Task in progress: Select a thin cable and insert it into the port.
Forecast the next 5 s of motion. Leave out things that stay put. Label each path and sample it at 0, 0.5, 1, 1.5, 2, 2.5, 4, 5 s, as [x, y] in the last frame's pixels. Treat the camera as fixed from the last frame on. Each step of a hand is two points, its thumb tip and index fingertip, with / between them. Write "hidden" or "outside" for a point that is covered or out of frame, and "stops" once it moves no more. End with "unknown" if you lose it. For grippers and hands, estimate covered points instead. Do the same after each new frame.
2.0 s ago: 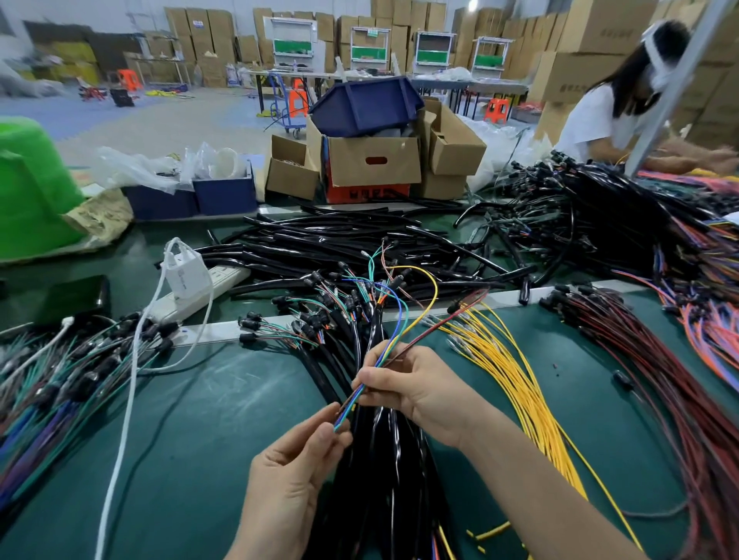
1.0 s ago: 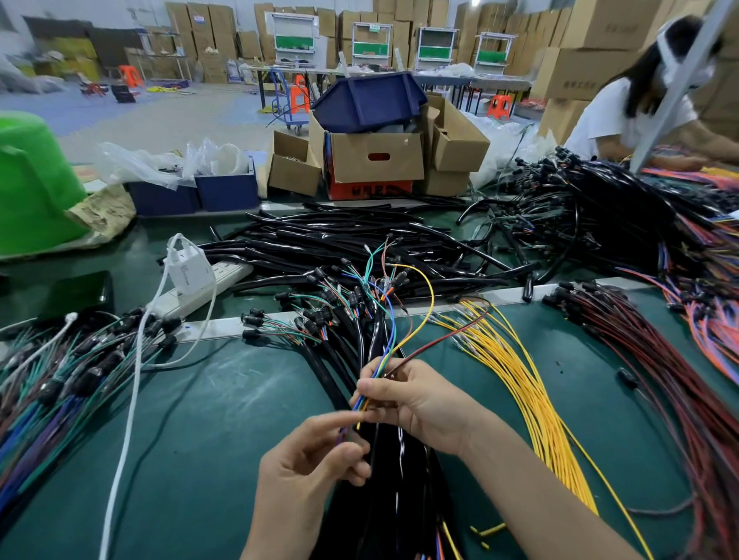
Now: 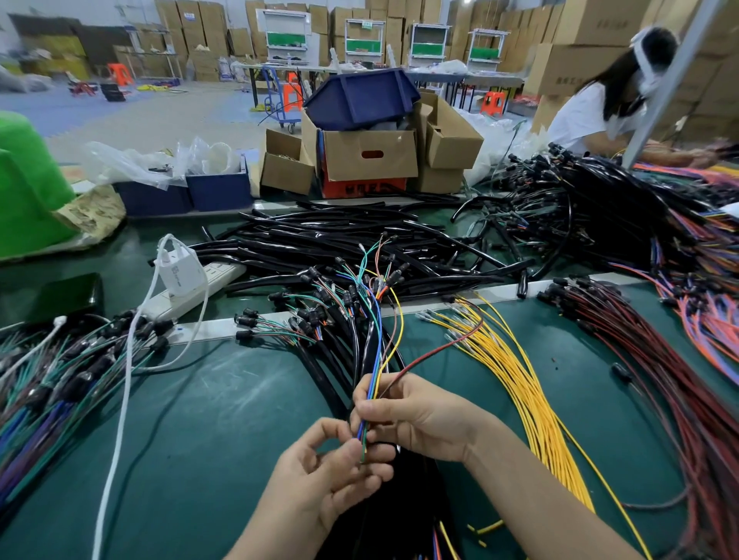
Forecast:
multicolored thin wire bundle: [379, 360] [381, 362] [389, 361] [364, 371] [368, 374] [370, 375] [364, 376] [378, 362]
orange and blue wire pair: hidden hidden hidden hidden hidden [734, 341] [420, 355] [421, 364]
left hand: [362, 456]/[355, 449] [367, 475]/[378, 458] [377, 486]/[386, 455] [356, 450]/[363, 467] [357, 455]/[363, 471] [361, 457]/[368, 476] [361, 449]/[376, 459] [336, 437]/[335, 467]
right hand: [353, 405]/[362, 404] [357, 422]/[359, 418] [363, 417]/[369, 414] [383, 410]/[381, 425] [701, 375]/[704, 371] [718, 371]/[736, 370] [418, 282]/[423, 305] [311, 449]/[306, 418]

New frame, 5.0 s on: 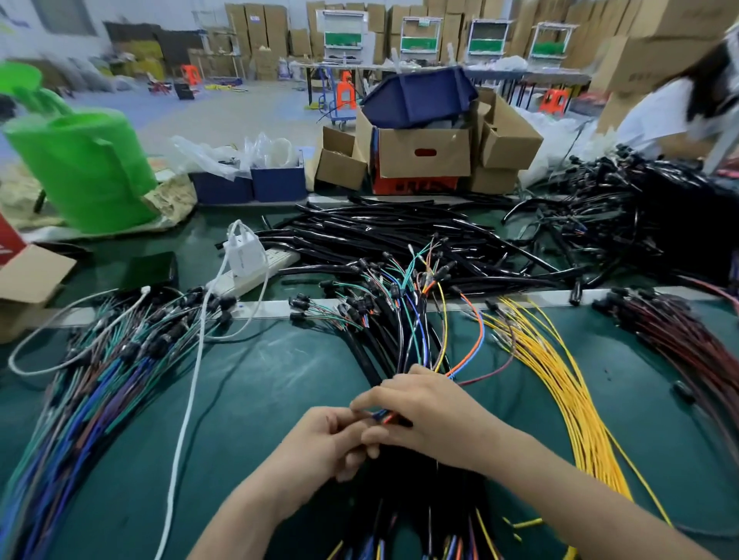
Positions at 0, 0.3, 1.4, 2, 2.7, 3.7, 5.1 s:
multicolored thin wire bundle: [425, 352] [435, 354] [452, 362] [453, 359] [448, 358] [453, 346] [457, 353]
orange and blue wire pair: [468, 358] [476, 373] [496, 383] [497, 383] [497, 379] [515, 371] [516, 371]
black cable sleeve: hidden hidden hidden hidden [327, 275] [229, 453] [263, 475]
left hand: [380, 418]/[378, 444] [344, 392]/[353, 392] [372, 407]/[374, 384] [373, 408]/[384, 408] [292, 278]/[301, 274] [362, 387]/[380, 399] [392, 416]/[415, 392]
right hand: [357, 425]/[353, 397] [386, 399]/[376, 380] [391, 409]/[382, 395] [393, 417]/[383, 402] [388, 420]/[383, 415] [417, 391]/[416, 390] [423, 403]/[413, 398]

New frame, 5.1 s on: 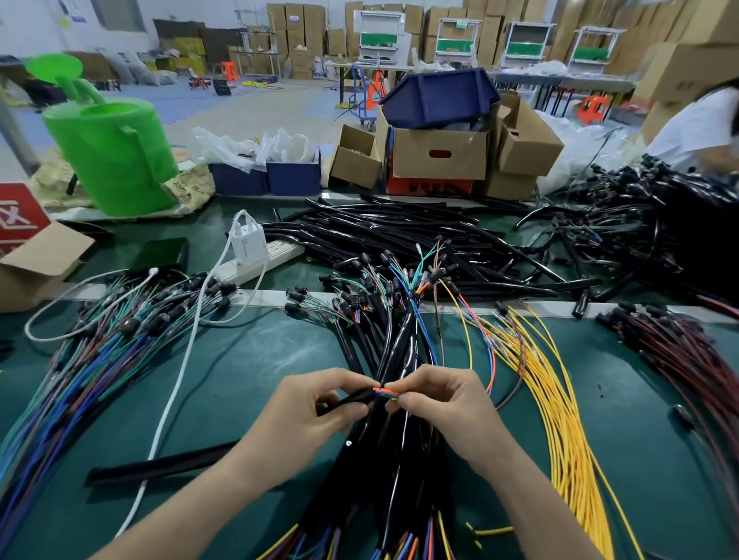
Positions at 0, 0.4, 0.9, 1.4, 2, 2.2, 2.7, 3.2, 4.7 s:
multicolored thin wire bundle: [434, 352] [437, 354] [438, 365] [434, 361] [426, 345] [418, 338] [403, 294] [415, 364] [417, 357]
orange and blue wire pair: [491, 375] [492, 380] [491, 390] [481, 390] [453, 340] [440, 333] [414, 284] [430, 354] [427, 344]
black cable sleeve: [229, 451] [233, 439] [227, 417] [245, 448] [253, 447] [230, 459] [272, 423] [273, 463] [235, 494]
left hand: [364, 409]/[386, 387] [366, 409]/[391, 391] [371, 425]/[392, 410] [391, 422]/[393, 434] [394, 366]/[395, 392] [371, 380]/[369, 404] [370, 336]/[376, 362] [365, 396]/[367, 427] [372, 426]/[362, 446]
right hand: [397, 400]/[384, 393] [397, 401]/[387, 398] [395, 420]/[382, 420] [405, 413]/[392, 399] [436, 327]/[392, 346] [445, 319]/[407, 313] [374, 313]/[376, 316] [422, 336]/[410, 351] [396, 359]/[394, 366]

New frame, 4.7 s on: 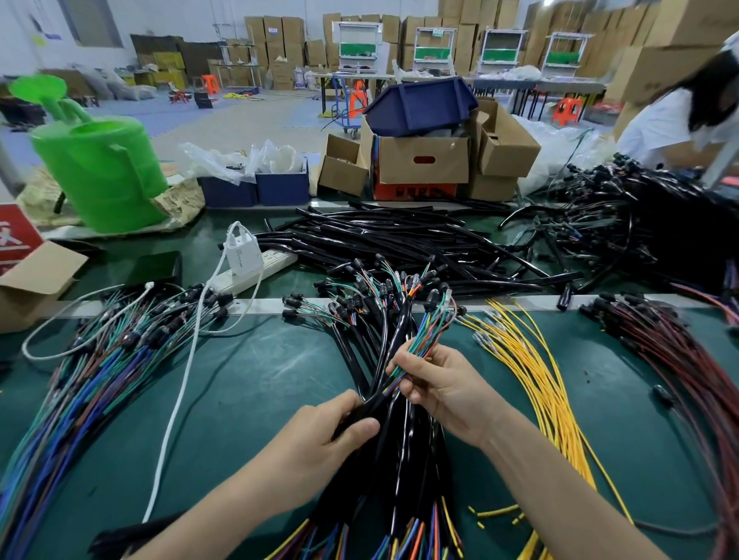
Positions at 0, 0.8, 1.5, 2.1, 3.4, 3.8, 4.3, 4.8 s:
multicolored thin wire bundle: [413, 352] [419, 358] [420, 370] [409, 381] [422, 376] [418, 377] [401, 369] [396, 354]
black cable sleeve: [248, 491] [270, 484] [227, 490] [241, 488] [268, 489] [270, 491] [257, 490] [265, 483]
left hand: [375, 420]/[366, 438] [390, 398]/[397, 429] [376, 422]/[354, 445] [371, 419]/[353, 446] [402, 417]/[381, 442] [388, 413]/[371, 450] [407, 407]/[396, 404] [386, 366]/[375, 385]
right hand: [394, 356]/[393, 362] [399, 369]/[399, 373] [393, 395]/[392, 391] [399, 375]/[392, 381] [469, 314]/[421, 345] [466, 313]/[450, 340] [428, 360]/[425, 348] [426, 357]/[424, 339]

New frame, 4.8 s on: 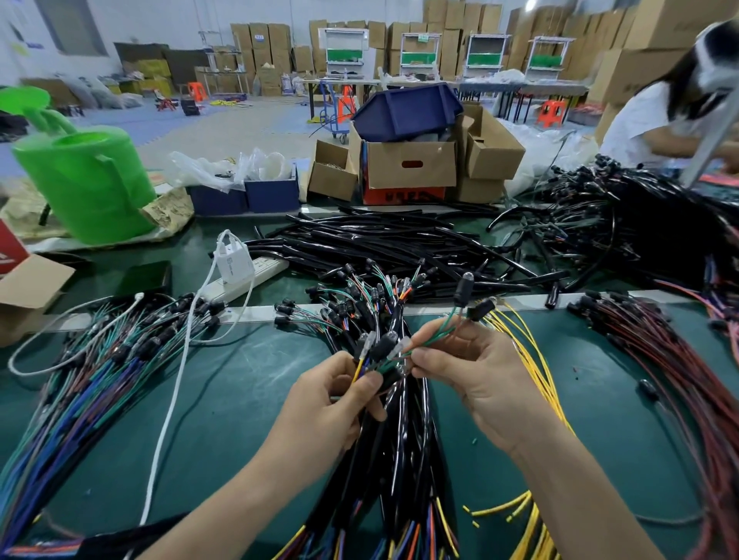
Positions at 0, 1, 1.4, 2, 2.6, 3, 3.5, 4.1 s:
multicolored thin wire bundle: [387, 358] [397, 379] [397, 381] [397, 381] [465, 354] [426, 326] [412, 218] [375, 313]
black cable sleeve: [260, 491] [304, 488] [296, 487] [279, 487] [350, 456] [364, 439] [371, 377] [372, 383]
left hand: [378, 370]/[367, 389] [381, 390]/[405, 414] [389, 387]/[403, 420] [379, 394]/[398, 419] [384, 446]/[369, 468] [400, 429]/[381, 455] [307, 514]/[321, 496] [144, 379]/[135, 352]
right hand: [416, 360]/[414, 342] [401, 372]/[403, 369] [399, 395]/[401, 388] [421, 361]/[410, 369] [463, 308]/[458, 335] [446, 278]/[411, 310] [428, 224]/[410, 227] [347, 344]/[366, 313]

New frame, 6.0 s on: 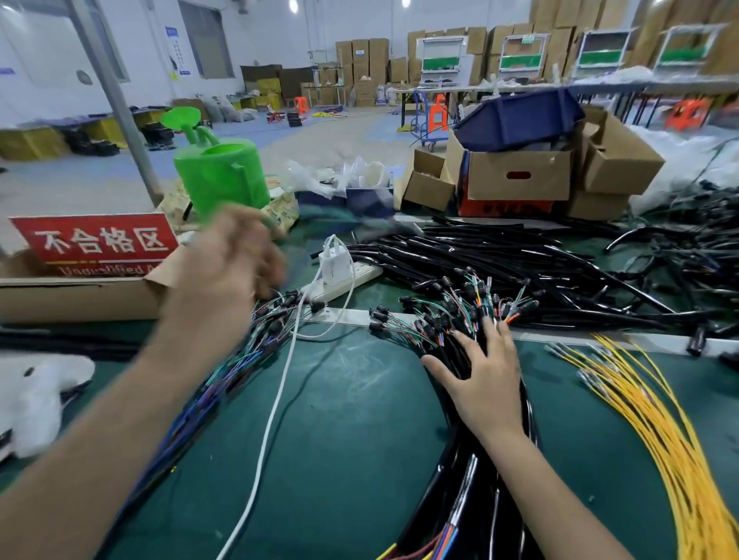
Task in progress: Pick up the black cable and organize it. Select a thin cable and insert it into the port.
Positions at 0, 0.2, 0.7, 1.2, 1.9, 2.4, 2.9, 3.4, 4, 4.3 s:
blue, green and brown wire bundle: [271, 237] [392, 388] [452, 377] [514, 359] [517, 372] [509, 379] stops
single yellow wire: hidden hidden hidden hidden [677, 452] [606, 374] [531, 362] [524, 364] [527, 360] [522, 355]
left hand: [258, 219]/[275, 234] [376, 344]/[386, 355] [357, 419]/[383, 429] [500, 425]/[522, 442] [506, 445]/[525, 454] [505, 445]/[521, 452] [509, 448]/[539, 451] [507, 449]/[527, 450] [507, 449]/[537, 460] [511, 449]/[538, 481]
right hand: [424, 355]/[452, 329] [404, 369]/[400, 347] [541, 330]/[518, 337] [575, 302]/[576, 301] [637, 392]/[639, 391] [702, 231]/[692, 239] [633, 277]/[624, 273] [533, 340]/[532, 355] [508, 366]/[490, 371] [504, 357]/[493, 348]

